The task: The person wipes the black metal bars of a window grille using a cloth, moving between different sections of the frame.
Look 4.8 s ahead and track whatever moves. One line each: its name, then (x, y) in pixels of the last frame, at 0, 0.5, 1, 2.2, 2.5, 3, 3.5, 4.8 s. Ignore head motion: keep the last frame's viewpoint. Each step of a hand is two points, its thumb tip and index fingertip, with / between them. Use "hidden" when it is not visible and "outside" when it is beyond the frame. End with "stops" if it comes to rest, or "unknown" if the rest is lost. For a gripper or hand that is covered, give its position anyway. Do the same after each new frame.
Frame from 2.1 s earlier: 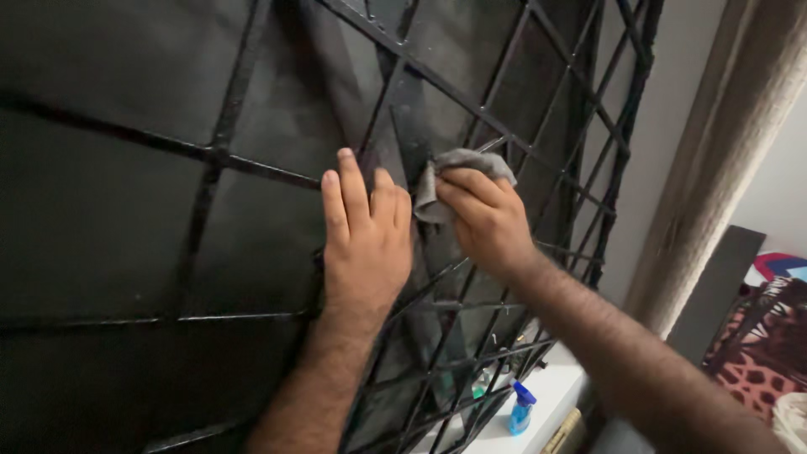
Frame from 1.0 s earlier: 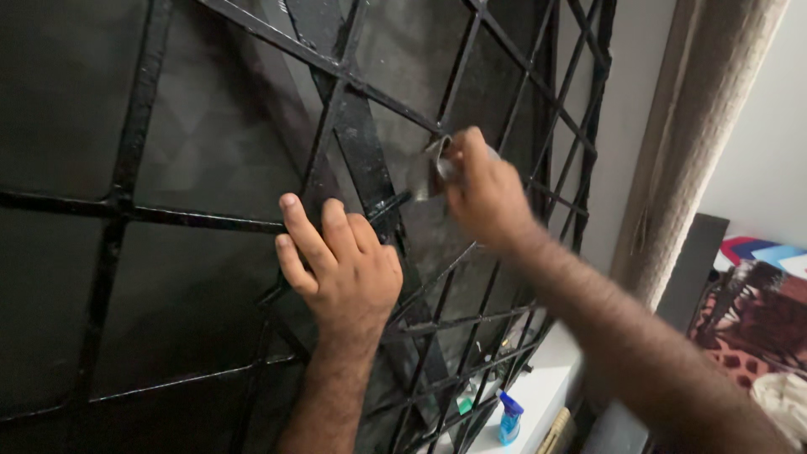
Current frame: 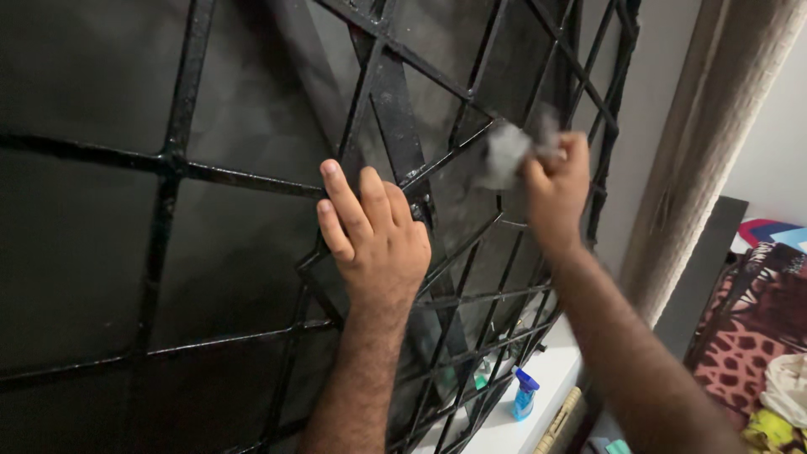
gray cleaning cloth: (514, 151) (467, 217) (470, 229) (433, 232) (439, 247) (464, 209) (444, 233) (428, 319)
left hand: (382, 204)/(371, 189) (380, 210)/(369, 184) (378, 207)/(369, 188) (328, 259)/(337, 191) (318, 259)/(331, 191) (320, 259)/(329, 195) (318, 257)/(332, 198) (348, 366)/(344, 335)
right hand: (531, 156)/(548, 149) (480, 225)/(480, 214) (474, 258)/(468, 244) (444, 248)/(441, 237) (455, 256)/(444, 244) (458, 219)/(453, 203) (438, 220)/(432, 212) (458, 328)/(444, 314)

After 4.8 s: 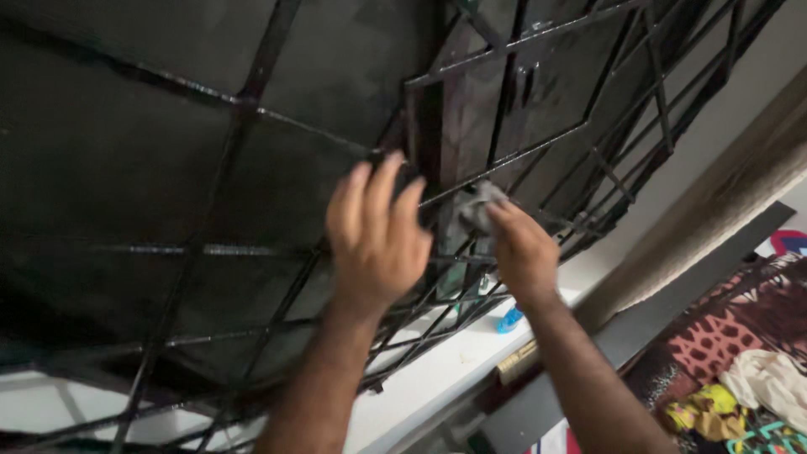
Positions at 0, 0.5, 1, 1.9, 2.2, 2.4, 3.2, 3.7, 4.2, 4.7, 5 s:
gray cleaning cloth: (478, 206) (510, 200) (510, 204) (471, 223) (492, 192) (484, 196) (420, 267) (431, 253) (437, 257) (467, 256) (492, 226)
left hand: (409, 213)/(416, 180) (377, 265)/(371, 245) (436, 244)/(429, 204) (388, 272)/(386, 263) (387, 270)/(386, 265) (395, 275)/(392, 266) (389, 295)/(391, 290) (383, 304)/(371, 302) (394, 315)/(376, 301) (396, 314)/(373, 293) (397, 309)/(372, 286)
right hand: (504, 222)/(497, 204) (516, 222)/(512, 195) (518, 213)/(516, 195) (482, 228)/(482, 208) (492, 213)/(495, 200) (476, 216)/(480, 200) (418, 300)/(417, 290) (428, 273)/(433, 249) (443, 264)/(447, 253) (482, 264)/(472, 250) (490, 251)/(488, 230)

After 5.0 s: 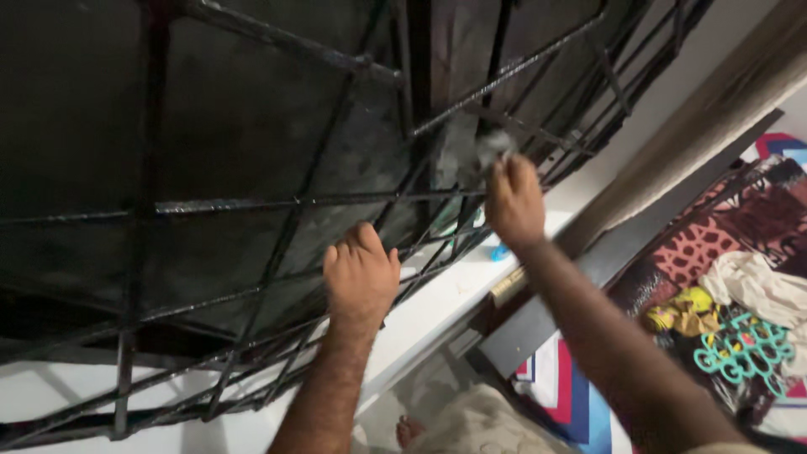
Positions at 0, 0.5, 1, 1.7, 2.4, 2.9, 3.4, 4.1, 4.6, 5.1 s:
gray cleaning cloth: (493, 151) (481, 160) (534, 87) (488, 194) (485, 199) (446, 245) (395, 244) (376, 256) (409, 259) (432, 230)
left hand: (395, 251)/(367, 229) (394, 251)/(369, 228) (392, 252)/(366, 233) (394, 252)/(366, 233) (391, 253)/(365, 233) (371, 250)/(363, 232) (343, 267)/(335, 273) (336, 275)/(334, 271) (405, 315)/(399, 315) (428, 345)/(430, 343)
right hand: (491, 180)/(489, 156) (484, 182)/(482, 162) (488, 132)/(516, 89) (492, 198)/(495, 182) (488, 207)/(490, 186) (448, 259)/(453, 247) (403, 252)/(397, 242) (379, 284)/(373, 262) (431, 287)/(419, 276) (410, 234)/(418, 238)

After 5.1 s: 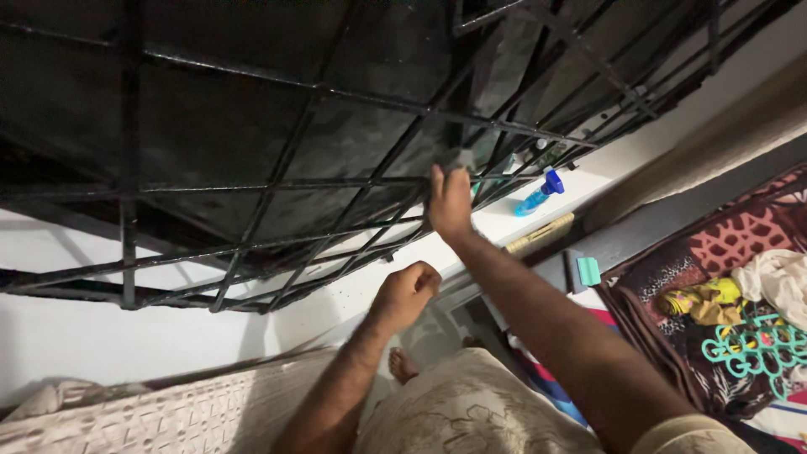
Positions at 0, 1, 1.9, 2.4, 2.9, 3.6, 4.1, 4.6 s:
gray cleaning cloth: (459, 164) (434, 240) (366, 227) (359, 240) (350, 257) hidden hidden (386, 222)
left hand: (434, 280)/(436, 279) (420, 287)/(418, 270) (338, 260)/(344, 250) (336, 266)/(337, 251) (350, 287)/(363, 284) (366, 292)/(377, 293) (396, 280)/(385, 258) (388, 231)/(383, 223)
right hand: (434, 165)/(442, 171) (432, 235)/(436, 227) (378, 233)/(392, 196) (370, 249)/(371, 233) (336, 245)/(339, 232) (350, 240)/(340, 217) (346, 251)/(343, 237) (408, 287)/(399, 255)

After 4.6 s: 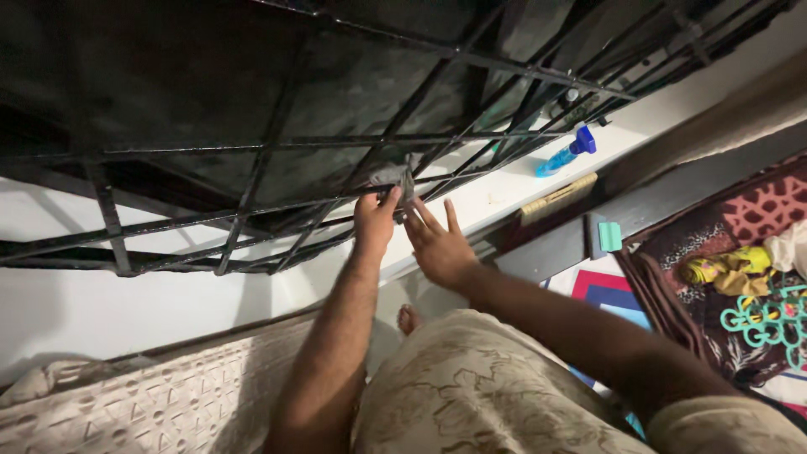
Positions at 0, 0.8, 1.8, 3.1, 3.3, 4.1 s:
gray cleaning cloth: (396, 180) (424, 154) (422, 156) (381, 172) (395, 177) (419, 196)
left hand: (399, 190)/(393, 181) (434, 166)/(430, 148) (423, 166)/(423, 139) (385, 188)/(385, 180) (381, 202)/(382, 187) (405, 192)/(397, 207)
right hand: (420, 250)/(410, 217) (441, 223)/(442, 212) (454, 245)/(451, 244) (484, 245)/(477, 243) (479, 245)/(471, 245) (431, 257)/(423, 257)

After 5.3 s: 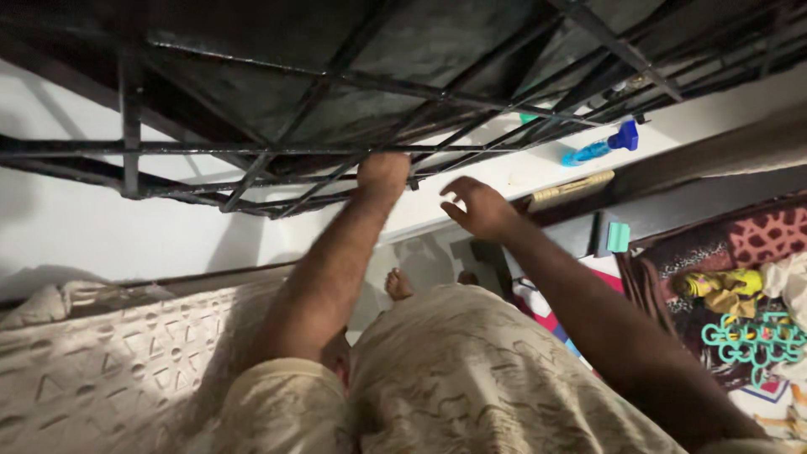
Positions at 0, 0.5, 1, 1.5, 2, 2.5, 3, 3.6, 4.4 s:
gray cleaning cloth: hidden (377, 176) (382, 175) (376, 181) (326, 196) (333, 191) (292, 183) (272, 197) (299, 211)
left hand: (402, 165)/(399, 165) (373, 189)/(370, 188) (374, 180)/(372, 182) (358, 204)/(367, 178) (332, 198)/(312, 166) (325, 198)/(327, 186) (300, 199)/(301, 202) (268, 215)/(261, 214) (305, 220)/(297, 226)
right hand: (444, 207)/(444, 195) (483, 236)/(482, 230) (435, 234)/(433, 229) (443, 243)/(441, 239) (407, 230)/(404, 229) (403, 249)/(401, 248) (411, 252)/(411, 250) (426, 257)/(426, 254) (415, 275)/(416, 273)

